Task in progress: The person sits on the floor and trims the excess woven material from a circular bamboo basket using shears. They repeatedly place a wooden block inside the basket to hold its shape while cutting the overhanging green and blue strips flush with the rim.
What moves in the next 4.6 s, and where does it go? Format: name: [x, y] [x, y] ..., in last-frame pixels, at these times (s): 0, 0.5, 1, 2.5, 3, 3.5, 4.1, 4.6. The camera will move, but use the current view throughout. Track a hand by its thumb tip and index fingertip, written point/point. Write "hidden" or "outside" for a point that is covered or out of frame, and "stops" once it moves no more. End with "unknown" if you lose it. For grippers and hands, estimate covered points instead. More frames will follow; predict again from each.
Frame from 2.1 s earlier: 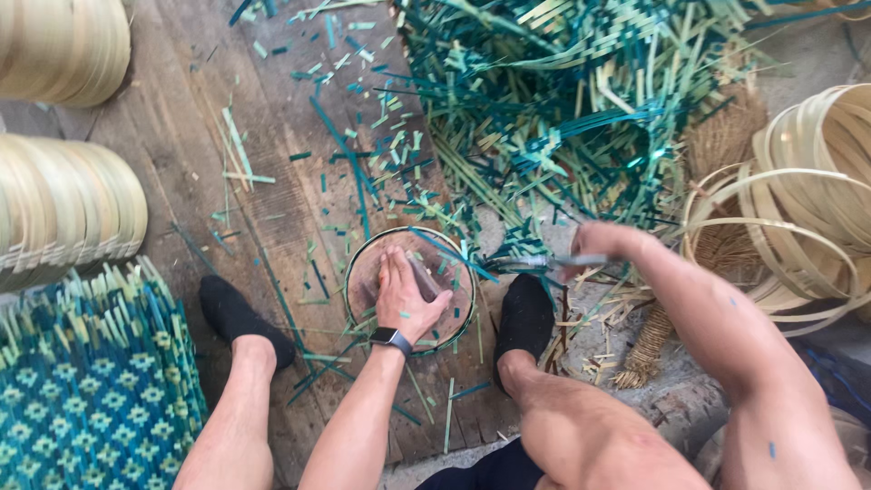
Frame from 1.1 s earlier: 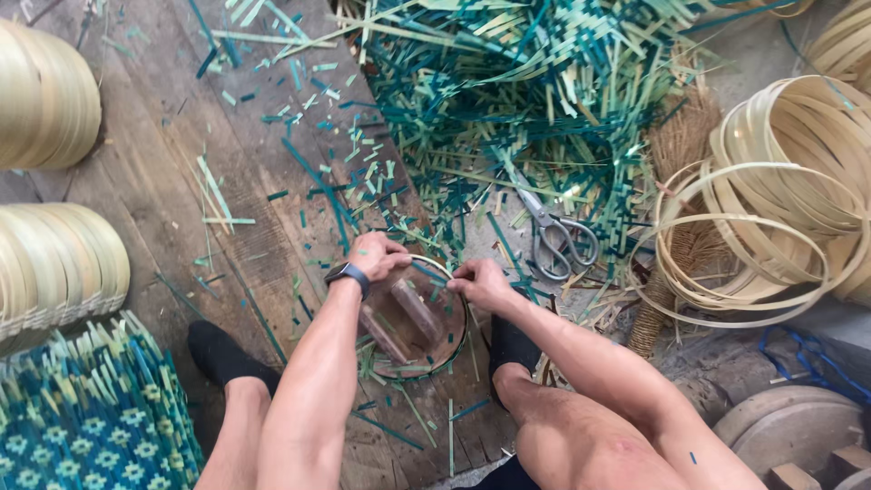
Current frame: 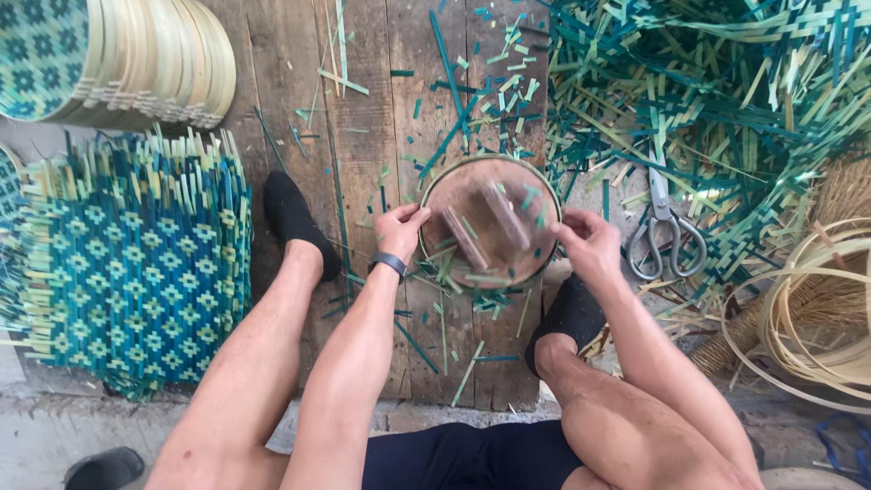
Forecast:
round wooden block with two cleats: [489, 223] [496, 212] [495, 203] [612, 215] [559, 203] [487, 174] stops
shallow round woven basket: [489, 226] [496, 213] [495, 205] outside hidden hidden hidden hidden
green and blue woven mat: [133, 265] [133, 265] [133, 265] [133, 265] [149, 287] [140, 288] [139, 288] [129, 299]
left hand: [427, 211]/[417, 206] [446, 254]/[448, 260] [456, 258]/[460, 265] [429, 130]/[418, 118] [278, 268]/[210, 244] [247, 281]/[225, 274] [239, 297]/[199, 283] [218, 308]/[202, 299]
right hand: [554, 227]/[562, 214] [561, 234]/[566, 235] [550, 236]/[561, 236] [640, 237]/[654, 180] [630, 195]/[597, 178] [576, 230]/[563, 220] [595, 232]/[582, 233] [603, 231]/[589, 230]

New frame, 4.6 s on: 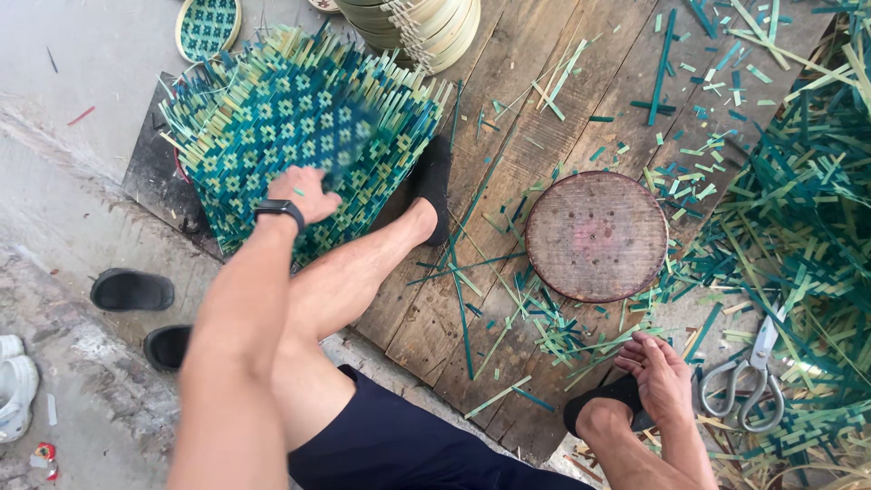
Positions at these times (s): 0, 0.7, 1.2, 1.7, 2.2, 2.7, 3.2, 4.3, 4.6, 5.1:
green and blue woven mat: [293, 143] [605, 241] [591, 240] [597, 248] [623, 248] stops
thin bamboo hoop: hidden hidden hidden hidden outside outside outside [682, 289] [647, 316] [606, 260]
left hand: [333, 196]/[322, 183] [558, 306]/[584, 293] [514, 224]/[508, 218] [523, 227]/[515, 219] [530, 195]/[512, 167] outside [711, 313]/[730, 370] [595, 198]/[609, 222] [623, 202]/[597, 221] [554, 219]/[554, 208]
right hand: [650, 340]/[637, 333] [696, 287]/[675, 281] [646, 294]/[650, 284] [868, 467]/outside outside [829, 474]/outside [718, 394]/[715, 364] [835, 311]/[788, 321] [760, 291]/[750, 334] [676, 289]/[687, 282]

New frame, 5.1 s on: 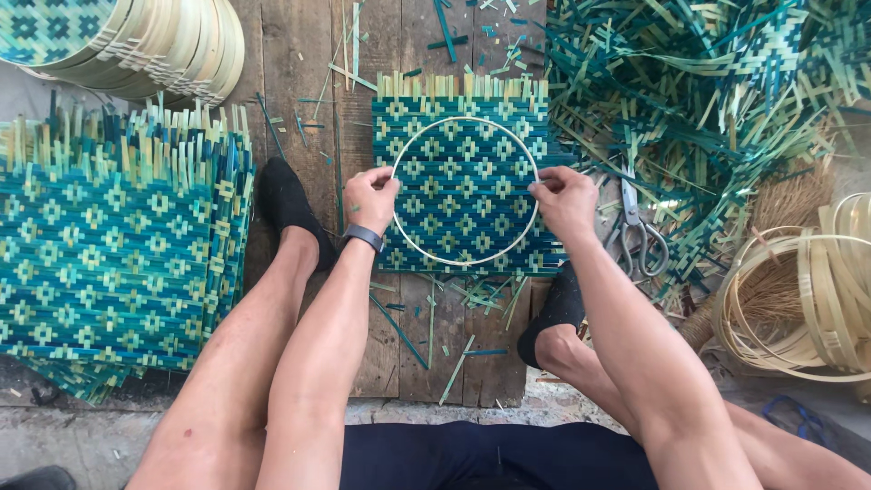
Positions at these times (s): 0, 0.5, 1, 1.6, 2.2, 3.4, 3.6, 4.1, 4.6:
green and blue woven mat: [464, 177] [464, 177] [464, 177] [464, 177] [476, 155] [467, 169] [464, 166] [458, 174] [454, 171]
thin bamboo hoop: [464, 191] [464, 180] [466, 186] [461, 184] [467, 165] [471, 161] [468, 156] [461, 160] [456, 162]
left hand: [398, 177]/[392, 166] [392, 186]/[383, 174] [392, 187]/[386, 178] [392, 184]/[388, 174] [459, 117]/[453, 111] [464, 114]/[455, 122] [459, 117]/[449, 125] [449, 119]/[428, 104] [404, 143]/[399, 155]
right hand: [533, 185]/[540, 172] [531, 178]/[537, 172] [532, 174]/[539, 169] [532, 180]/[539, 173] [451, 235]/[432, 191] [492, 118]/[497, 114] [491, 132]/[508, 135] [459, 103]/[456, 103] [417, 116]/[444, 130]

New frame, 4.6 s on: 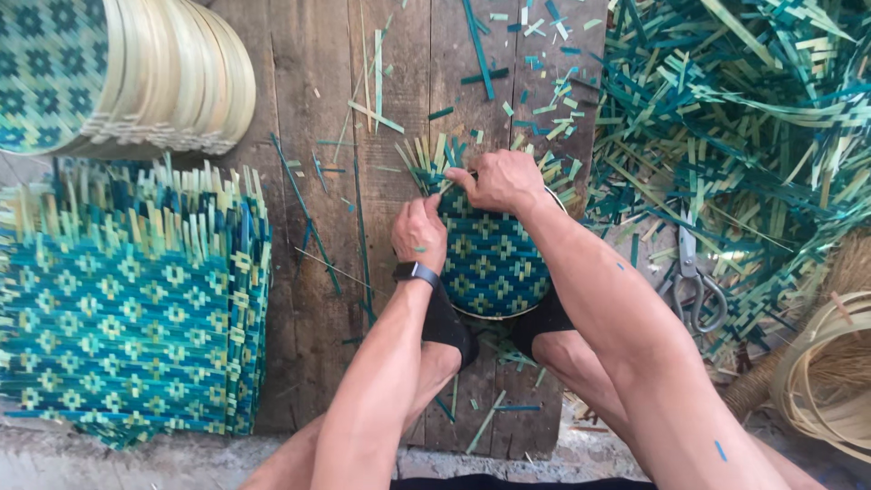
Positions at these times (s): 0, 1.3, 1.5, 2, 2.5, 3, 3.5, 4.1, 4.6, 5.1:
large metal shears: [691, 279] [691, 279] [691, 279] [691, 279] [691, 279] [691, 279] [697, 272] [660, 308] [613, 261] [629, 258]
round wooden block with two cleats: hidden hidden hidden hidden [517, 271] [527, 281] [547, 282] [541, 268] [537, 272] [538, 276]
green and blue woven mat: [493, 245] [487, 299] [487, 299] [502, 265] [596, 222] [622, 238] [646, 254] [635, 327] [617, 345] [564, 371]
thin bamboo hoop: [497, 245] [487, 306] [487, 306] [503, 269] [523, 287] hidden hidden hidden hidden [557, 290]
left hand: [433, 196]/[428, 205] [406, 264]/[384, 261] [395, 271]/[374, 259] [418, 221]/[423, 217] [426, 264]/[431, 258] [391, 257]/[377, 246] [583, 277]/[519, 252] [567, 289]/[512, 235] [565, 295]/[518, 237] [550, 312]/[534, 242]
right hand: [450, 171]/[480, 181] [570, 246]/[581, 232] [719, 323]/[749, 320] [572, 246]/[583, 245] [616, 269]/[618, 249] [508, 328]/[530, 262] [696, 284]/[732, 277] [671, 353]/[684, 349] [645, 300]/[672, 293] [656, 285]/[679, 270]

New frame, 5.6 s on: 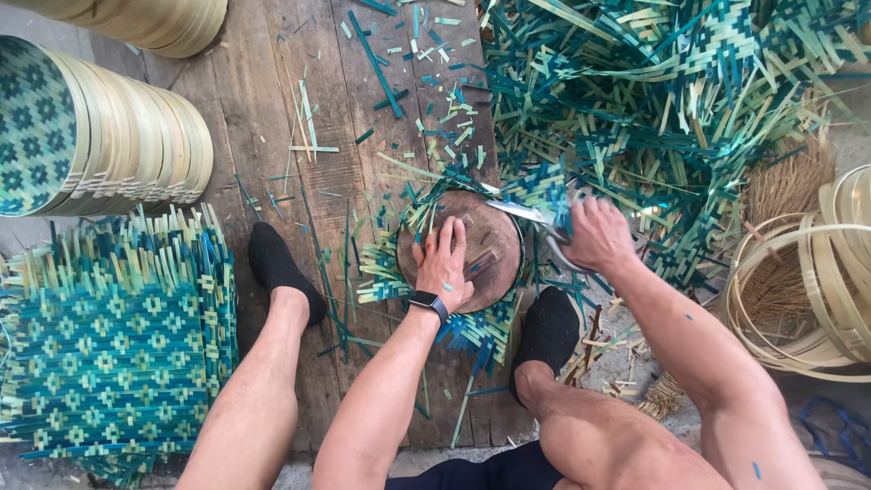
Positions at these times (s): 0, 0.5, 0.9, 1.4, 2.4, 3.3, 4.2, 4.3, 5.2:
large metal shears: [548, 222] [522, 213] [538, 221] [536, 214] [529, 217] [558, 234] [532, 210] [541, 215] [539, 212]
green and blue woven mat: [474, 324] [390, 244] [385, 234] [385, 234] [384, 224] [379, 246] [411, 190] [413, 191] [464, 194]
left hand: [469, 286]/[458, 219] [448, 282]/[468, 228] [496, 245]/[419, 232] [488, 229]/[415, 233] [488, 242]/[418, 228] [480, 274]/[448, 218] [461, 288]/[476, 239] [464, 288]/[444, 233] [440, 288]/[461, 236]
right hand: [551, 236]/[582, 212] [539, 225]/[558, 198] [547, 239]/[570, 213] [543, 229]/[567, 197] [550, 222]/[562, 204] [550, 229]/[554, 198] [571, 219]/[572, 201] [582, 220]/[582, 201] [559, 229]/[569, 203]

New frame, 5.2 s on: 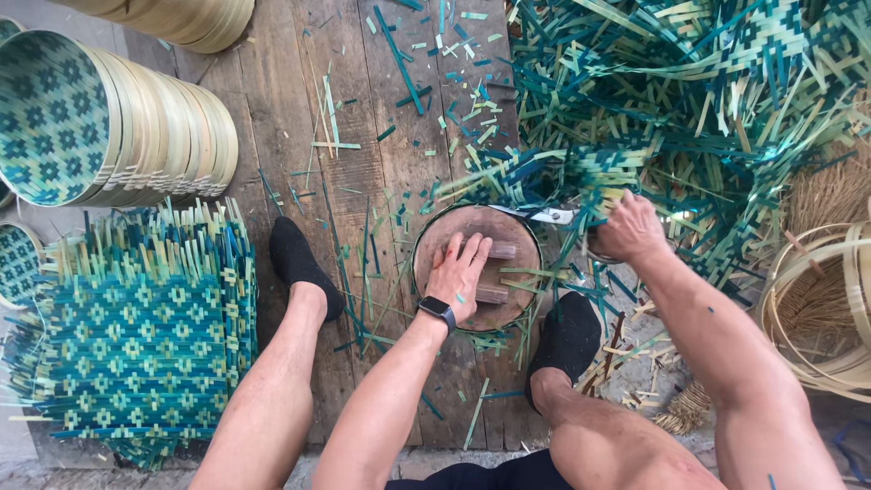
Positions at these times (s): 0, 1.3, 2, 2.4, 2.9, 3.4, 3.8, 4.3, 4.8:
large metal shears: [566, 218] [539, 203] [643, 212] [585, 228] [580, 220] [608, 294] [701, 170] [656, 266] [656, 266]
round wooden block with two cleats: [476, 267] [462, 264] [476, 288] [480, 286] [475, 284] [473, 281] [473, 277] [482, 289] [483, 288]
green and blue woven mat: [490, 197] [501, 240] hidden hidden hidden hidden hidden hidden hidden
thin bamboo hoop: [478, 267] [462, 264] [476, 288] [480, 286] [475, 284] [473, 281] [473, 277] [482, 289] [483, 288]
left hand: [462, 292]/[485, 240] [465, 311]/[467, 239] [491, 234]/[487, 207] [510, 228]/[504, 221] [510, 237]/[501, 217] [509, 234]/[499, 212] [510, 233]/[501, 211] [507, 235]/[506, 223] [512, 243]/[512, 225]
right hand: [587, 236]/[599, 210] [568, 213]/[584, 217] [620, 253]/[665, 238] [582, 249]/[604, 249] [570, 261]/[597, 259] [613, 308]/[622, 299] [702, 175]/[721, 178] [574, 275]/[588, 258] [536, 264]/[541, 270]

